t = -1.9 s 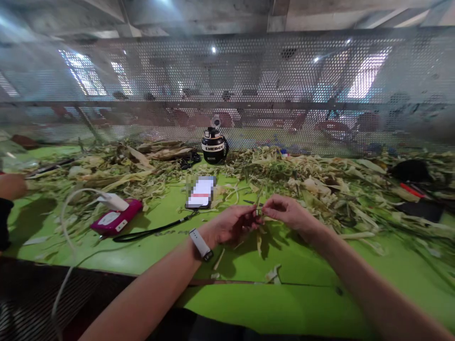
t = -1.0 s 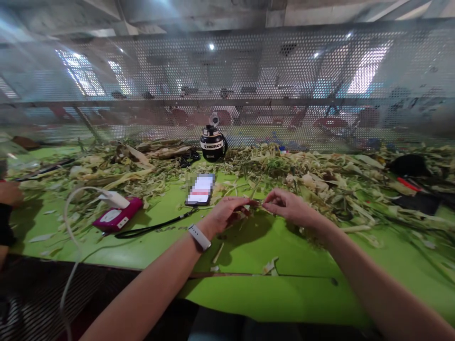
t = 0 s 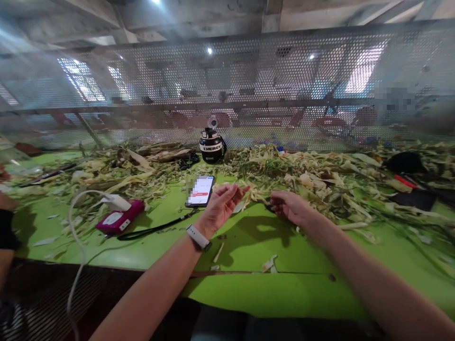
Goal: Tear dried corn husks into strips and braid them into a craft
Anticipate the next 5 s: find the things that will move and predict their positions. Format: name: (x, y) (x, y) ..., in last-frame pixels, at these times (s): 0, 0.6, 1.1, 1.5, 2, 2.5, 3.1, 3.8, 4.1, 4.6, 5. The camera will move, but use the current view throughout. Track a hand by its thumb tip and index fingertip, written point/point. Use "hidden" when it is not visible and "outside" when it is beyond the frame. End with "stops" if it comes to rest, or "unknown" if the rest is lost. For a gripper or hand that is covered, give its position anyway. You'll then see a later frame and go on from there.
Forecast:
braided corn husk strip: (242, 198) (252, 207) (254, 205) (263, 212) (267, 224) (260, 221) (245, 191) (251, 196) stops
left hand: (238, 189)/(236, 194) (250, 201)/(251, 192) (250, 204)/(252, 201) (246, 193)/(249, 201) (255, 196)/(262, 216) (259, 205)/(256, 212) (244, 190)/(243, 188) (254, 199)/(251, 196) (254, 202)/(245, 190) (255, 200)/(252, 200) (251, 200)/(252, 193)
right hand: (268, 195)/(273, 198) (270, 189)/(274, 191) (264, 192)/(274, 198) (264, 195)/(272, 201) (265, 200)/(270, 206) (275, 201)/(278, 205) (275, 189)/(278, 188) (252, 206)/(253, 212) (254, 206)/(254, 213) (254, 202)/(254, 208) (255, 206)/(255, 207)

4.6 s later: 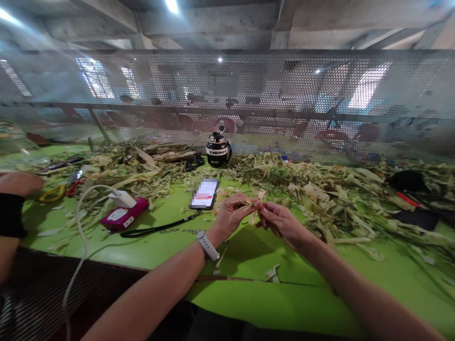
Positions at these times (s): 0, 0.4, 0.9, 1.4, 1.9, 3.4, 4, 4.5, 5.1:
braided corn husk strip: (257, 204) (259, 203) (262, 200) (233, 182) (246, 184) (210, 176) (247, 186) (251, 190) (244, 193)
black-handled scissors: (275, 212) (275, 212) (275, 212) (275, 212) (273, 215) (329, 187) (272, 213) (274, 210) (277, 208)
left hand: (261, 207)/(258, 206) (257, 207)/(258, 199) (261, 207)/(259, 206) (236, 184)/(233, 185) (244, 191)/(240, 189) (210, 174)/(210, 179) (245, 189)/(241, 188) (248, 193)/(245, 192) (245, 191)/(242, 191)
right hand: (260, 209)/(259, 215) (261, 212)/(260, 214) (255, 210)/(255, 210) (288, 195)/(286, 196) (282, 218)/(283, 215) (322, 176)/(318, 186) (266, 209)/(273, 218) (264, 208)/(275, 217) (265, 204)/(274, 211)

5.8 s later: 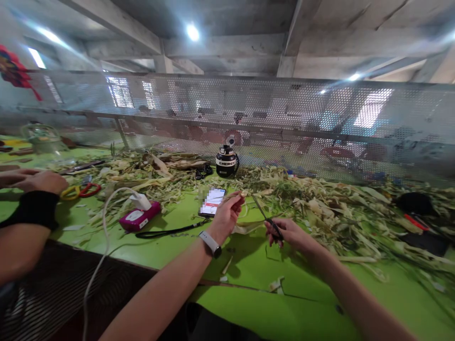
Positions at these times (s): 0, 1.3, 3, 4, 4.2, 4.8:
braided corn husk strip: (243, 196) (247, 198) (249, 194) (275, 211) (276, 212) (279, 227)
black-handled scissors: (269, 223) (280, 220) (286, 222) (293, 201) (298, 201) (300, 200)
left hand: (242, 195)/(238, 194) (245, 194)/(244, 192) (241, 194)/(239, 189) (260, 217)/(256, 213) (256, 212)/(258, 208) (232, 197)/(272, 216)
right hand: (263, 225)/(268, 234) (274, 219)/(278, 232) (283, 225)/(292, 225) (292, 204)/(287, 199) (297, 204)/(290, 198) (296, 200)/(294, 198)

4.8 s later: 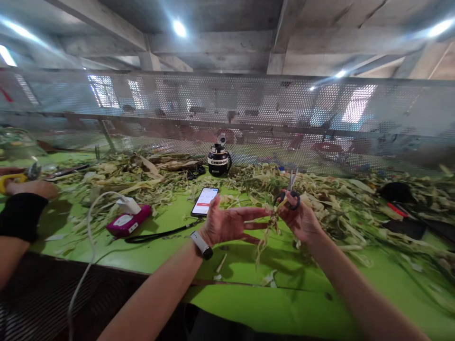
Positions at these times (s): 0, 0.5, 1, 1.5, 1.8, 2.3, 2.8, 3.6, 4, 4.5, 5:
braided corn husk strip: (271, 223) (252, 224) (246, 218) (246, 203) (242, 195) (249, 204) (249, 204) (249, 204) (246, 205) (235, 204) (238, 201)
black-handled scissors: (290, 195) (274, 203) (268, 209) (268, 219) (271, 219) (270, 219) (270, 219) (265, 221) (273, 214) (264, 215) (263, 216)
left hand: (223, 195)/(263, 212) (259, 221)/(261, 221) (245, 206)/(246, 210) (244, 201)/(244, 206) (244, 197)/(240, 196) (248, 204)/(245, 207) (248, 205)/(247, 208) (248, 203)/(244, 207) (247, 201)/(244, 204) (243, 194)/(239, 200) (243, 196)/(239, 202)
right hand: (286, 195)/(285, 193) (271, 209)/(269, 198) (264, 212)/(264, 205) (260, 224)/(259, 213) (263, 225)/(261, 221) (264, 224)/(261, 221) (262, 223)/(260, 222) (256, 222)/(258, 223) (262, 213)/(268, 202) (259, 225)/(260, 216) (259, 224)/(259, 216)

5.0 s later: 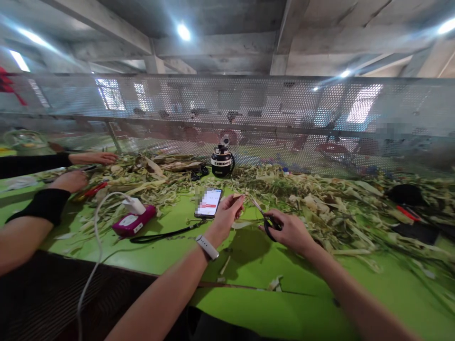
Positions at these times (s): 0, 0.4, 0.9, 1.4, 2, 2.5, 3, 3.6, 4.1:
black-handled scissors: (267, 218) (268, 216) (272, 212) (277, 215) (276, 215) stops
right hand: (263, 226)/(263, 218) (263, 223)/(264, 214) (264, 216)/(266, 211) (282, 205)/(265, 222) (280, 206)/(267, 221) (280, 207)/(268, 223) (278, 209)/(265, 223) (277, 213)/(266, 228) (276, 210)/(264, 225)

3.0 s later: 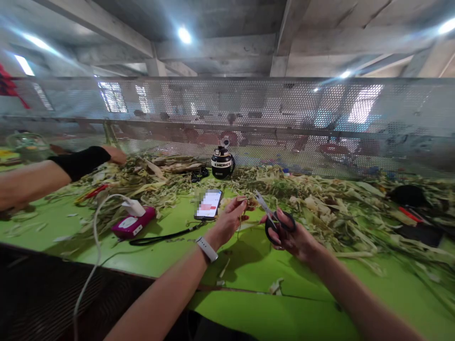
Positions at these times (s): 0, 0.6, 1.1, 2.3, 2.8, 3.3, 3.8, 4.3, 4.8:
braided corn husk strip: (244, 206) (242, 208) (241, 207) (246, 206) (242, 206) (247, 207) (266, 224) (266, 217) (268, 220)
black-handled scissors: (273, 218) (273, 222) (273, 220) (272, 220) (278, 220) (264, 246) stops
left hand: (249, 203)/(246, 201) (247, 205)/(244, 200) (243, 200)/(243, 201) (248, 205)/(249, 204) (244, 200)/(242, 199) (252, 208)/(244, 200) (266, 229)/(265, 224) (252, 205)/(255, 206) (269, 223)/(267, 227)
right hand: (277, 211)/(264, 225) (277, 215)/(266, 230) (276, 212)/(264, 227) (275, 212)/(261, 224) (265, 221)/(271, 212) (268, 253)/(268, 245) (268, 216)/(276, 230) (273, 212)/(275, 222) (270, 212)/(273, 222)

